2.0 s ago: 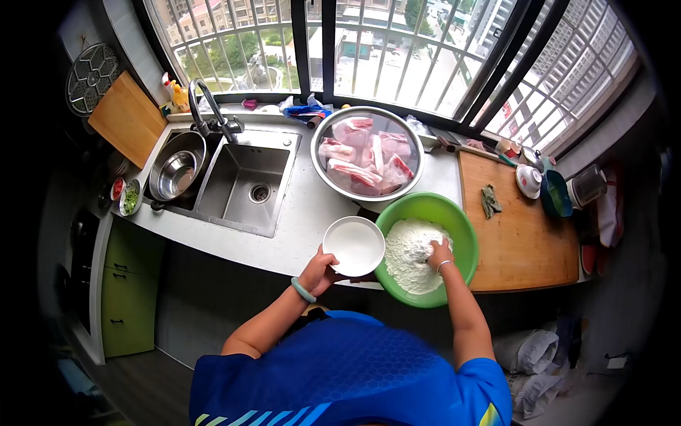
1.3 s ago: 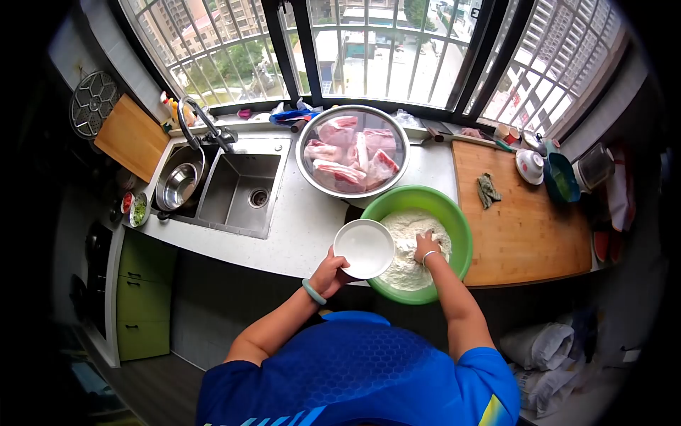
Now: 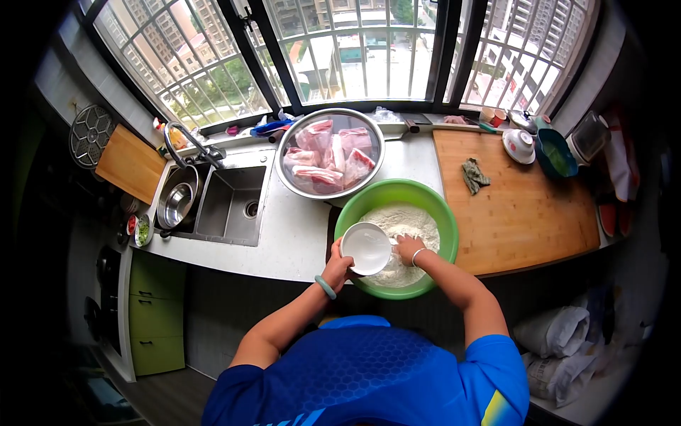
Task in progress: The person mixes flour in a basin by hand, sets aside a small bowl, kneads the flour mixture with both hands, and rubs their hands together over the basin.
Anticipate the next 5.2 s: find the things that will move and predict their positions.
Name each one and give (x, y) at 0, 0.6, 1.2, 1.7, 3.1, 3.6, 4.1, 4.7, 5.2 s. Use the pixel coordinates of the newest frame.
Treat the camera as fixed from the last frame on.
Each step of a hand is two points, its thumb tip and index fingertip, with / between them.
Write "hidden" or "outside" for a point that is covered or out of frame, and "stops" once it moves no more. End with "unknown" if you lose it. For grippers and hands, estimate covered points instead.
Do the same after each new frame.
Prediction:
small white bowl: (366, 248) (357, 239) (352, 228) (351, 225) (370, 232) (360, 243) (367, 262) (361, 269) (351, 243)
left hand: (353, 263)/(346, 238) (346, 256)/(344, 235) (339, 243)/(338, 222) (337, 239)/(334, 215) (367, 251)/(347, 233) (359, 263)/(336, 246) (367, 283)/(342, 265) (364, 289)/(337, 274) (353, 263)/(330, 246)
right hand: (398, 256)/(393, 245) (382, 248)/(383, 234) (383, 268)/(380, 261) (381, 257)/(374, 246) (406, 241)/(400, 239) (373, 274)/(360, 269) (427, 262)/(419, 264) (382, 274)/(369, 270) (379, 267)/(371, 265)

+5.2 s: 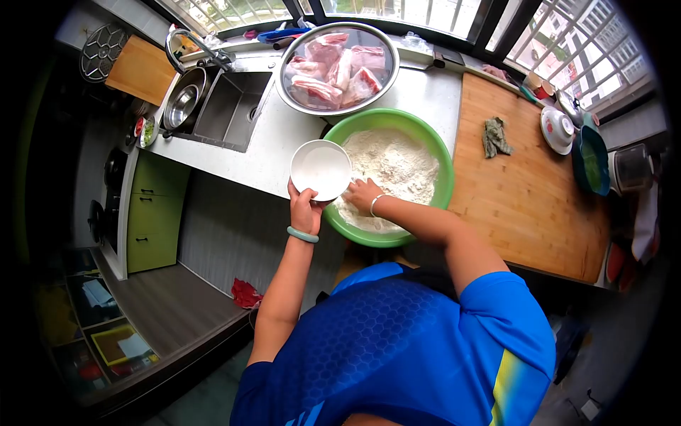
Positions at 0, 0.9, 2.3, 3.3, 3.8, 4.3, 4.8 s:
small white bowl: (321, 170) (380, 150) (372, 110) (322, 138) (331, 170) (332, 199) (336, 215)
white flour mixture: (389, 175) (383, 191) (377, 183) (385, 180) (386, 185) (382, 182) (383, 175)
left hand: (315, 193)/(300, 169) (360, 153)/(375, 128) (353, 118)/(358, 93) (305, 151)/(306, 126) (322, 192)/(311, 169) (325, 222)/(310, 197) (333, 238)/(310, 217)
right hand: (356, 202)/(349, 198) (395, 211)/(413, 203) (397, 184)/(401, 173) (339, 180)/(339, 163) (413, 196)/(402, 189) (407, 180)/(397, 176) (375, 201)/(365, 199)

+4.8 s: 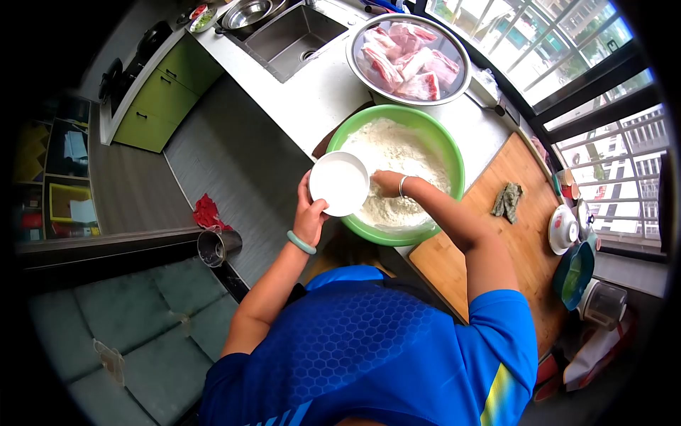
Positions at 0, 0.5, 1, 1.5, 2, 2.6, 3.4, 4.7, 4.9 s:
small white bowl: (339, 183) (341, 188) (336, 170) (340, 145) (378, 119) (370, 114) (385, 135) (416, 155) (414, 144)
white flour mixture: (397, 174) (397, 174) (398, 171) (391, 179) (388, 181) (395, 186) (389, 183) (384, 185) (392, 185)
left hand: (324, 203)/(314, 172) (329, 209)/(316, 177) (326, 191)/(310, 162) (331, 162)/(315, 136) (362, 129)/(354, 105) (352, 121)/(356, 95) (364, 139)/(373, 113) (399, 148)/(421, 132) (396, 135)/(419, 121)
right hand: (377, 192)/(368, 185) (392, 221)/(389, 221) (365, 201)/(359, 196) (390, 151)/(384, 139) (405, 160)/(403, 148) (372, 158)/(373, 150) (404, 196)/(403, 190) (400, 192)/(411, 189) (373, 196)/(379, 189)

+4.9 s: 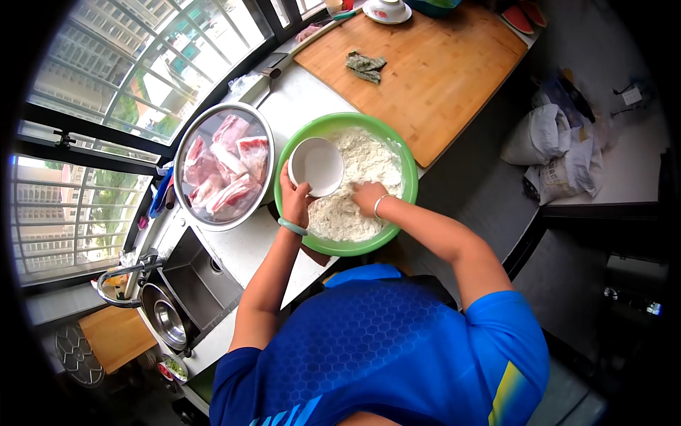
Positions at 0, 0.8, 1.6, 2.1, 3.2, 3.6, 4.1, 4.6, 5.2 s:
small white bowl: (316, 167) (280, 164) (267, 182) (275, 209) (319, 235) (332, 236) (348, 237) (367, 219) (378, 209)
white flour mixture: (353, 187) (348, 192) (350, 185) (351, 189) (350, 184) (345, 179) (348, 182) (343, 183) (339, 182)
left hand: (308, 186)/(292, 161) (277, 187)/(255, 166) (267, 203)/(242, 184) (271, 232)/(258, 211) (329, 255)/(306, 249) (343, 256)/(318, 253) (364, 253)/(337, 256) (382, 237)/(348, 241) (393, 226)/(357, 232)
right hand: (366, 207)/(357, 200) (328, 181)/(322, 172) (320, 209)/(308, 200) (328, 186)/(321, 171) (346, 166)/(338, 172) (371, 196)/(371, 202) (387, 155)/(383, 161) (376, 145)/(369, 151) (380, 158)/(368, 165)

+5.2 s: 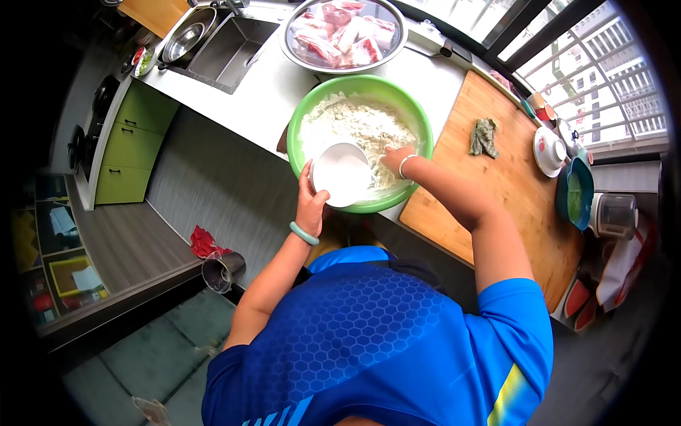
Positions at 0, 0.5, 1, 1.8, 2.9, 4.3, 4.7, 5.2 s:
small white bowl: (340, 175) (302, 163) (296, 161) (287, 131) (291, 97) (358, 96) (375, 110) (367, 105)
white flour mixture: (361, 140) (360, 143) (363, 141) (364, 143) (360, 145) (358, 152) stops
left hand: (327, 193)/(313, 161) (291, 184)/(275, 154) (287, 184)/(272, 154) (277, 153)/(263, 125) (280, 114)/(271, 93) (339, 104)/(347, 79) (359, 113)/(374, 88) (349, 108)/(365, 83)
right hand: (396, 173)/(387, 163) (377, 183)/(371, 181) (319, 159)/(316, 150) (336, 174)/(333, 173) (329, 149)/(326, 149) (384, 151)/(389, 141) (351, 173)/(361, 165) (362, 172)/(372, 167)

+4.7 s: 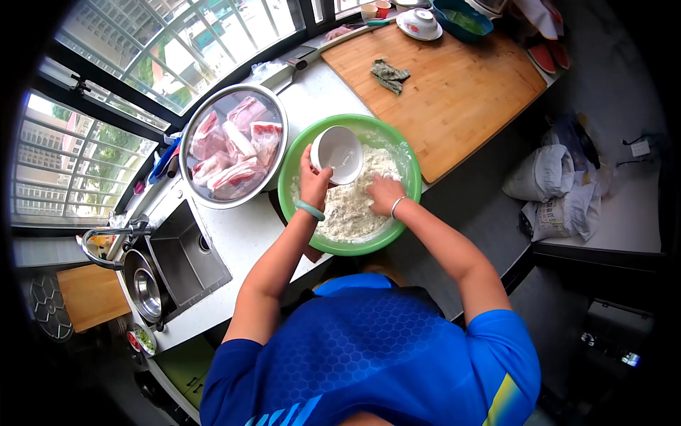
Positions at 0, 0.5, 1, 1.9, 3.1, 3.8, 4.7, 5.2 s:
small white bowl: (337, 155) (328, 160) (316, 162) (238, 243) stops
white flour mixture: (355, 196) (355, 194) (354, 195) (343, 194) (346, 179) stops
left hand: (332, 170)/(312, 146) (322, 177)/(302, 151) (307, 185)/(291, 160) (247, 260)/(245, 249) (285, 198)/(275, 191) (287, 189)/(274, 182) stops
right hand: (374, 205)/(371, 193) (378, 195)/(375, 185) (372, 178)/(369, 167) (354, 222)/(354, 210) (303, 200)/(309, 192) (312, 187)/(317, 177) (327, 221)/(328, 213) (314, 181)/(319, 167)

